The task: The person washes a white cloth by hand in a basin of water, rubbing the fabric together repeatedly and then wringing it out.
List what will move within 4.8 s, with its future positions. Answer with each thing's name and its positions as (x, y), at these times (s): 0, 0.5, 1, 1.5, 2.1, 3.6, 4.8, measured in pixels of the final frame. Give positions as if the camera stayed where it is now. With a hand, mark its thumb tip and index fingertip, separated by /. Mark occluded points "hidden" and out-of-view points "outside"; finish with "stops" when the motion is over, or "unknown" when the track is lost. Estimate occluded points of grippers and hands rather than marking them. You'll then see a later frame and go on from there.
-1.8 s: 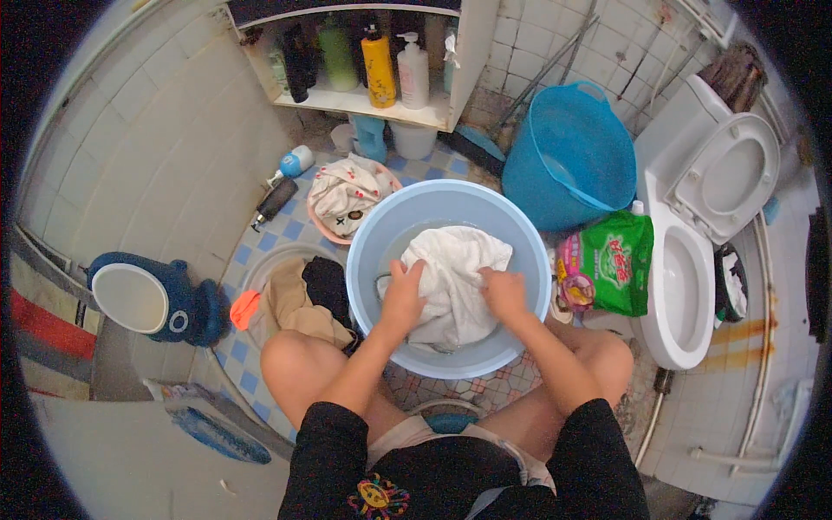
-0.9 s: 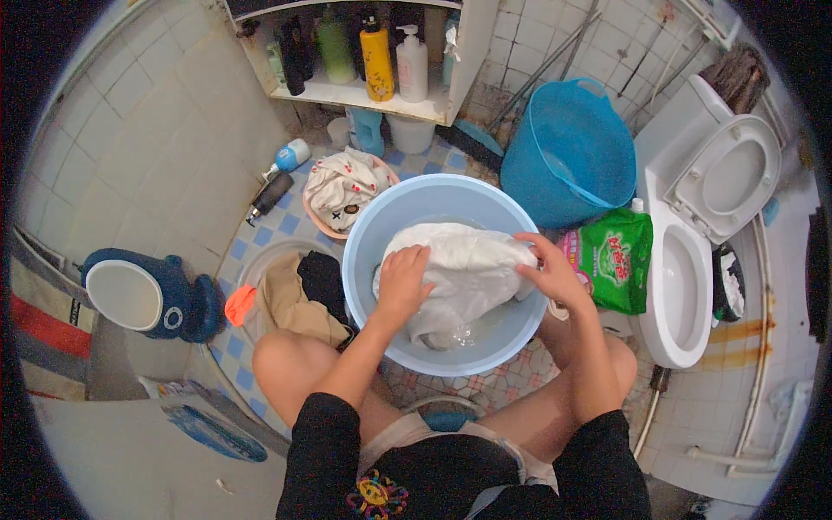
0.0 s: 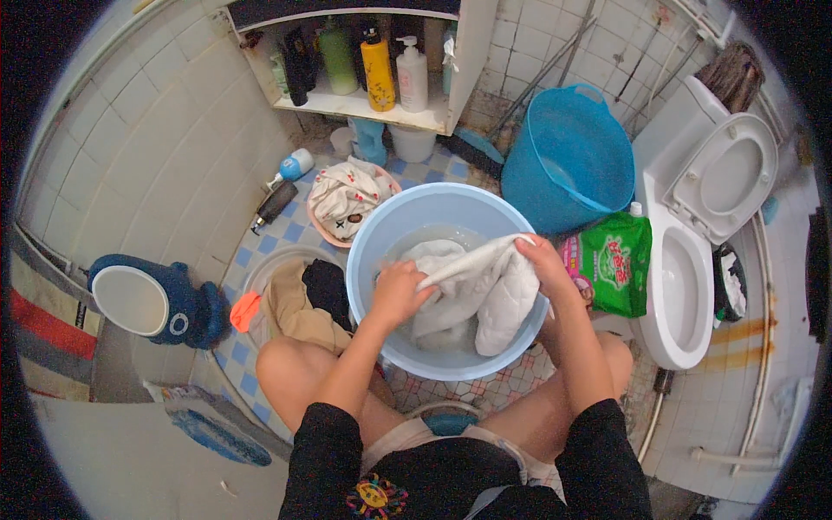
white garment with grey trim: (471, 289) (461, 284) (440, 280) (430, 277) stops
left hand: (432, 292)/(426, 280) (448, 291)/(445, 287) (454, 273)/(455, 259) (435, 259)/(438, 252) (436, 263)/(447, 257) (422, 263)/(435, 261) (438, 270)/(451, 265)
right hand: (515, 242)/(505, 243) (505, 257)/(506, 254) (462, 258)/(467, 235) (444, 275)/(448, 249) (446, 271)/(449, 247) (428, 290)/(433, 260) (455, 264)/(454, 243)

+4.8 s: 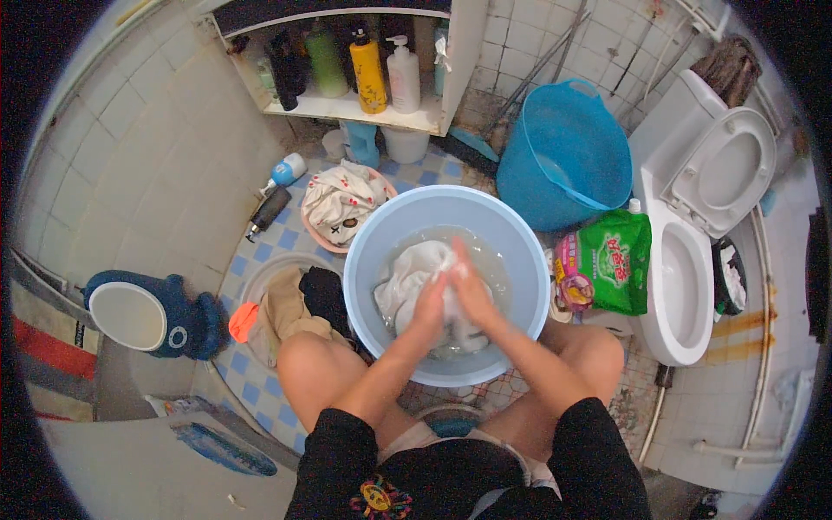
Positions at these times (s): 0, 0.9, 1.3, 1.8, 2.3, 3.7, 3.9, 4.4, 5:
left hand: (439, 274)/(452, 268) (417, 260)/(418, 255) (429, 256)/(421, 246) (416, 256)/(426, 255) (433, 265)/(441, 260) (438, 267)/(442, 262) (434, 270)/(439, 264) (436, 274)/(449, 270) (428, 265)/(436, 258)
right hand: (456, 268)/(454, 246) (476, 278)/(480, 254) (465, 271)/(462, 250) (430, 294)/(429, 263) (445, 279)/(444, 252) (451, 277)/(452, 253) (446, 281)/(447, 254) (463, 266)/(458, 249) (445, 283)/(446, 258)

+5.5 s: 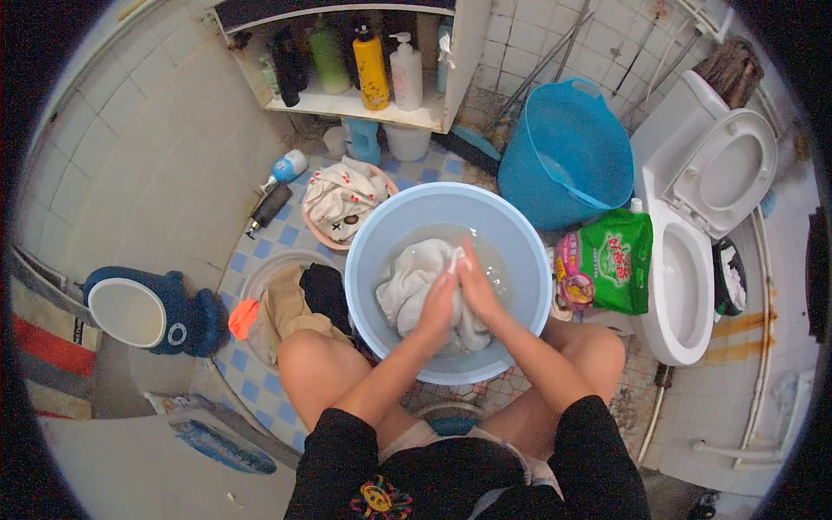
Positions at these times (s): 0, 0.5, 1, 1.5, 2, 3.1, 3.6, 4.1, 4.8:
white garment with grey trim: (429, 286) (430, 285) (435, 282) (453, 284) (459, 281) (461, 272) (438, 273) (471, 267) (460, 275)
left hand: (444, 272)/(449, 262) (449, 272)/(457, 264) (421, 259)/(430, 253) (418, 263)/(427, 262) (420, 255)/(423, 254) (418, 288)/(418, 276) (402, 268)/(408, 254) (441, 272)/(423, 257) (418, 258)/(409, 254)
right hand: (453, 271)/(455, 246) (466, 263)/(467, 245) (435, 293)/(438, 262) (490, 241)/(475, 241) (503, 237)/(501, 228) (533, 254)/(532, 249) (480, 277)/(477, 257) (508, 229)/(500, 226) (504, 240)/(505, 237)

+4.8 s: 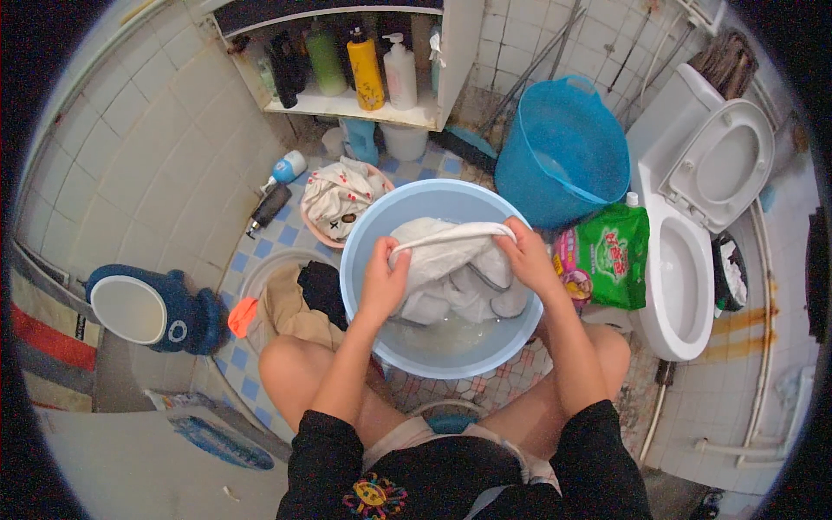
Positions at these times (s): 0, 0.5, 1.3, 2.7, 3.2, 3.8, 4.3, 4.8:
white garment with grey trim: (455, 269) (454, 275) (432, 277) (437, 280) (441, 279) (437, 277) (436, 277) (447, 279)
left hand: (414, 253)/(406, 249) (430, 263)/(432, 255) (433, 259)/(438, 248) (419, 254)/(431, 249) (414, 254)/(428, 248) (439, 268)/(449, 261) (429, 263)/(443, 257) (447, 279)/(437, 265)
right hand: (499, 235)/(500, 232) (480, 259)/(482, 245) (444, 266)/(447, 240) (438, 268)/(435, 244) (422, 285)/(418, 256) (462, 252)/(465, 230) (441, 270)/(439, 247) (489, 236)/(483, 238)

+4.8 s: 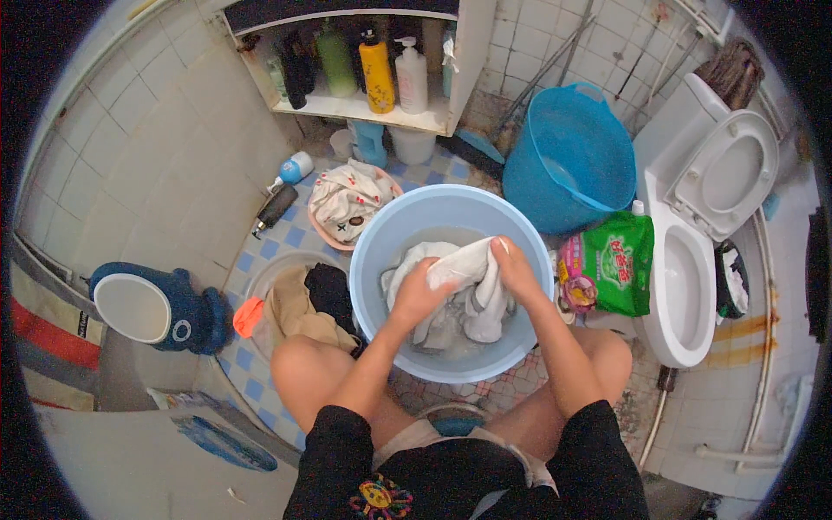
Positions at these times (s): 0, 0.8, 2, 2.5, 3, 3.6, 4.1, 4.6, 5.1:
left hand: (454, 283)/(445, 269) (444, 276)/(450, 269) (431, 263)/(445, 257) (456, 270)/(464, 261) (452, 272)/(461, 266) (431, 261)/(443, 258) (428, 259)/(443, 253) (438, 267)/(453, 264) (453, 258)/(448, 250)
right hand: (497, 242)/(490, 243) (498, 251)/(498, 243) (439, 290)/(439, 259) (464, 263)/(462, 242) (473, 262)/(470, 241) (436, 294)/(437, 263) (436, 292)/(437, 262) (463, 270)/(464, 248) (488, 251)/(481, 236)

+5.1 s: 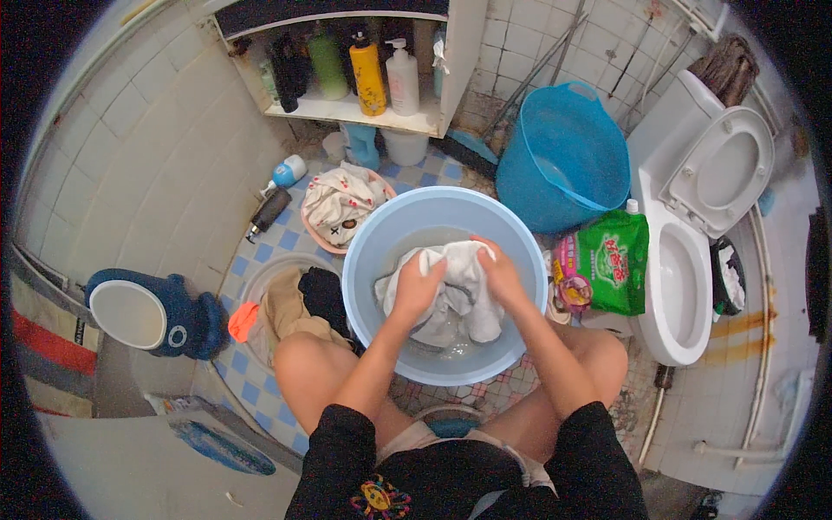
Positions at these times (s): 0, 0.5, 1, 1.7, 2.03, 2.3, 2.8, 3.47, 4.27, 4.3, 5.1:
left hand: (442, 262)/(436, 253) (424, 266)/(432, 260) (409, 263)/(424, 257) (442, 275)/(449, 266) (439, 275)/(454, 266) (410, 265)/(426, 258) (422, 268)/(442, 264) (418, 264)/(436, 270) (434, 274)/(445, 265) (419, 269)/(431, 263) (428, 272)/(446, 266)
right hand: (476, 253)/(469, 238) (440, 283)/(439, 258) (423, 306)/(419, 275) (451, 274)/(450, 251) (451, 273)/(453, 245) (414, 313)/(414, 279) (432, 294)/(430, 265) (486, 251)/(476, 243) (449, 277)/(448, 254) (431, 296)/(431, 266) (446, 284)/(450, 256)

